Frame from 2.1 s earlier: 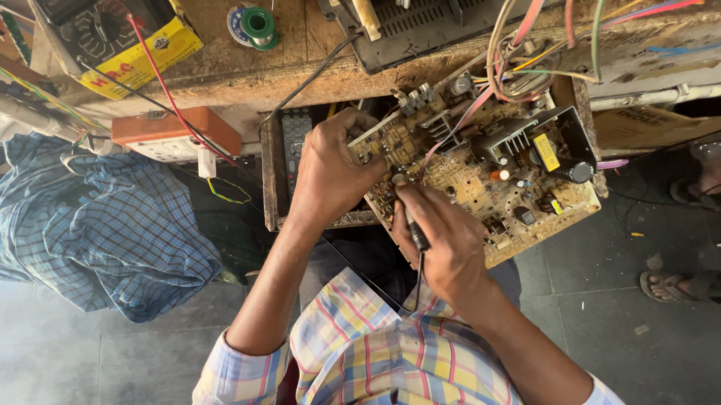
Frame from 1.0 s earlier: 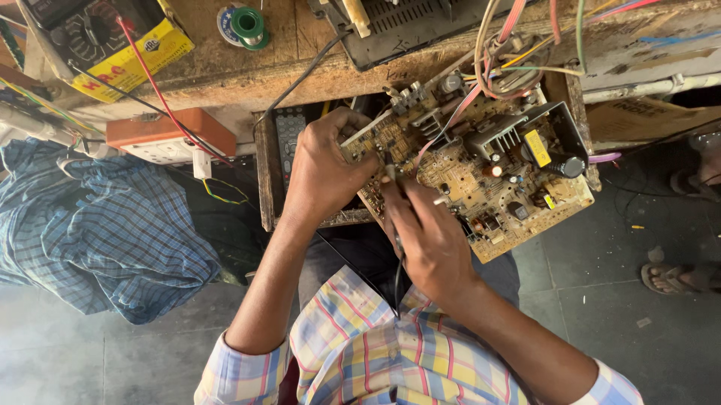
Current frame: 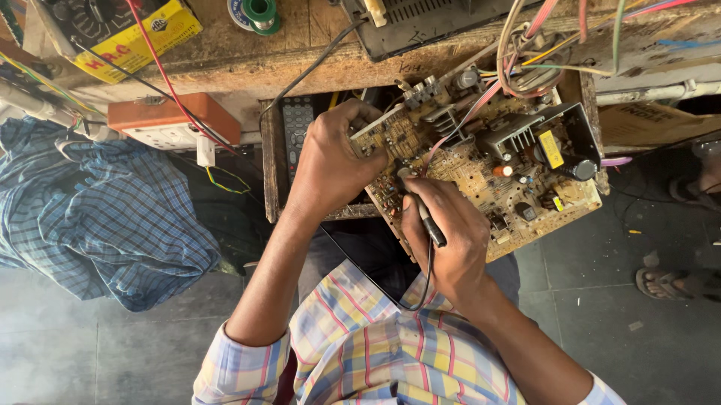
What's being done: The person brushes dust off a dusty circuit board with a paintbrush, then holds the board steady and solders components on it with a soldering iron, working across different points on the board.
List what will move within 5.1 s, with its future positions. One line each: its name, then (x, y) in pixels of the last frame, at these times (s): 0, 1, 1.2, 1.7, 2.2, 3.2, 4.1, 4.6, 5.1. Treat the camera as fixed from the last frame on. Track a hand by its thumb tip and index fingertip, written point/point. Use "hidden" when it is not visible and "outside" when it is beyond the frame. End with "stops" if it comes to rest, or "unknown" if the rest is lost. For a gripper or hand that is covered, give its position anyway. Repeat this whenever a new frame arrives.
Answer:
corded soldering iron: (421, 209) (422, 211) (420, 210) (393, 215) (393, 220) (417, 206) (410, 207) (409, 208) (391, 214)
right hand: (409, 198)/(410, 178) (409, 200)/(410, 180) (409, 201)/(409, 180) (381, 219)/(383, 194) (387, 211)/(390, 189) (405, 196)/(405, 178) (399, 197)/(401, 179) (400, 198)/(402, 177) (394, 213)/(387, 179)

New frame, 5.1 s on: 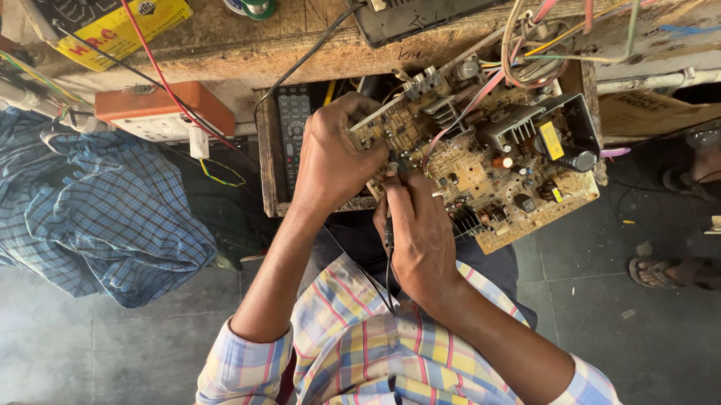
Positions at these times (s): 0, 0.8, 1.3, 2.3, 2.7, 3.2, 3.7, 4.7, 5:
corded soldering iron: (390, 210) (428, 186) (421, 183) (431, 185) (439, 185) (453, 185) (452, 186) (432, 188) (425, 191)
dusty circuit board: (483, 153) (477, 154) (466, 154) stops
left hand: (380, 139)/(375, 113) (374, 132)/(368, 100) (371, 139)/(363, 107) (373, 140)/(363, 106) (377, 139)/(366, 111) stops
right hand: (392, 210)/(387, 176) (407, 173)/(407, 154) (405, 172)/(401, 155) (413, 176)/(411, 161) (418, 173)/(415, 159) (430, 170)/(428, 159) (428, 173)/(427, 160) (412, 175)/(410, 160) (410, 177)/(404, 159)

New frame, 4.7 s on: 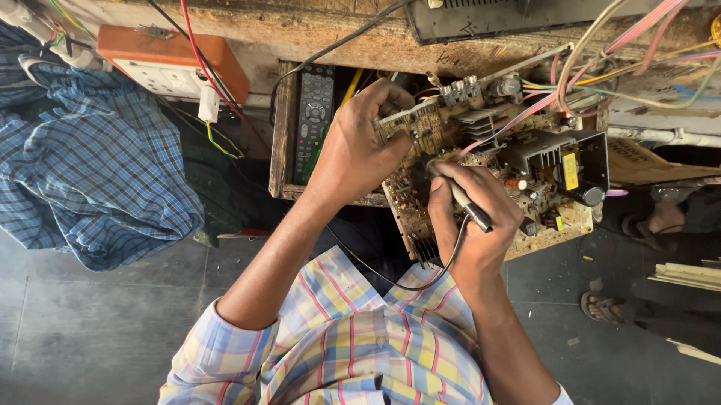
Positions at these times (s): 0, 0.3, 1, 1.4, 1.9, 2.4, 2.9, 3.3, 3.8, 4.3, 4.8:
corded soldering iron: (458, 195) (450, 196) (444, 201) (440, 201) (441, 202) (444, 203) (439, 207) (451, 198) (462, 193) (463, 205) (460, 204)
right hand: (440, 178)/(442, 162) (437, 180)/(436, 161) (432, 187)/(434, 164) (428, 188)/(430, 165) (431, 189)/(431, 166) (433, 187)/(431, 166) (428, 190)/(431, 168) (435, 183)/(435, 164) (442, 178)/(438, 160) (443, 187)/(442, 169) (444, 188)/(445, 166)

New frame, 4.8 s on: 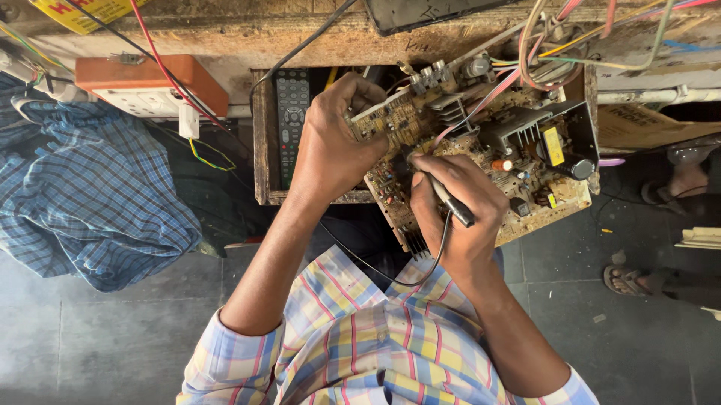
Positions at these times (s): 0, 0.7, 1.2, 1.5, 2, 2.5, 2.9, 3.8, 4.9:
corded soldering iron: (440, 191) (433, 189) (447, 188) (449, 189) (449, 189) (444, 186) (423, 195) (433, 191) (436, 187)
left hand: (383, 136)/(377, 104) (381, 132)/(378, 103) (385, 134)/(377, 101) (385, 131)/(377, 96) (387, 139)/(379, 101) (380, 132)/(375, 102) (378, 129)/(374, 103) (379, 130)/(376, 104) (390, 170)/(390, 140)

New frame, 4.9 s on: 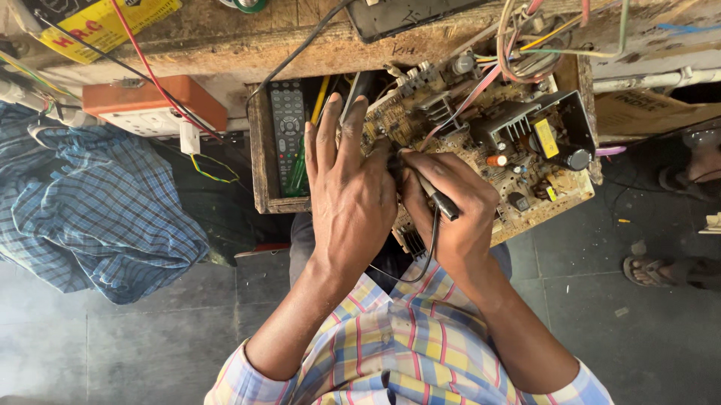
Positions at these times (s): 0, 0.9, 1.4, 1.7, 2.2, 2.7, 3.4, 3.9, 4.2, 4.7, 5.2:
corded soldering iron: (428, 187) (430, 186) (434, 188) (444, 195) (453, 183) (428, 187) (431, 188) (440, 196) (442, 197) (378, 234) (361, 239)
left hand: (383, 172)/(381, 142) (376, 169)/(380, 141) (372, 166)/(378, 141) (370, 160)/(365, 144) (372, 161)/(365, 144) (376, 171)/(370, 138) (379, 166)/(373, 135) (374, 160)/(370, 132) (366, 165)/(354, 115) (265, 119)/(255, 101) (268, 118)/(263, 107)
right hand: (411, 173)/(409, 149) (412, 174)/(409, 150) (414, 174)/(410, 154) (417, 180)/(414, 160) (424, 168)/(424, 149) (408, 178)/(406, 159) (413, 179)/(409, 158) (416, 181)/(411, 161) (417, 181)/(415, 162) (361, 220)/(350, 204) (350, 234)/(335, 218)

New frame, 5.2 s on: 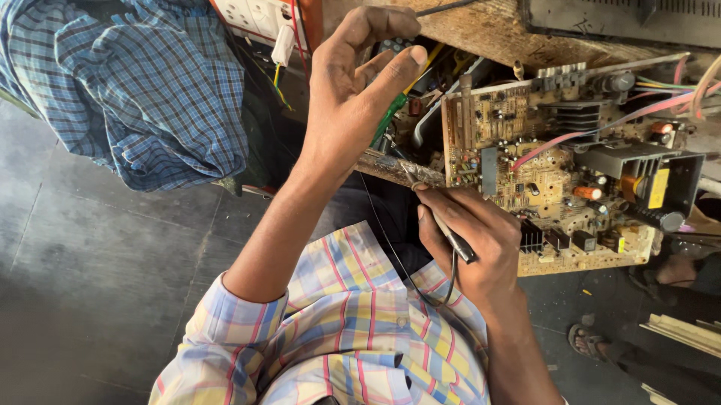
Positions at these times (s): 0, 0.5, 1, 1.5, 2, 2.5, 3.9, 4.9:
corded soldering iron: (438, 218) (450, 220) (522, 216) (550, 187) (545, 185) (542, 182) (542, 182) (576, 201)
left hand: (416, 54)/(409, 40) (428, 52)/(420, 43) (484, 117)/(463, 90) (485, 119)/(465, 86) (485, 119)/(465, 83) (485, 119)/(464, 84) (483, 119)/(463, 85) (470, 129)/(518, 58)
right hand: (424, 208)/(423, 187) (434, 209)/(434, 187) (500, 194)/(503, 178) (524, 167)/(524, 159) (522, 161)/(524, 153) (520, 157)/(523, 149) (520, 158)/(523, 147) (556, 174)/(545, 170)

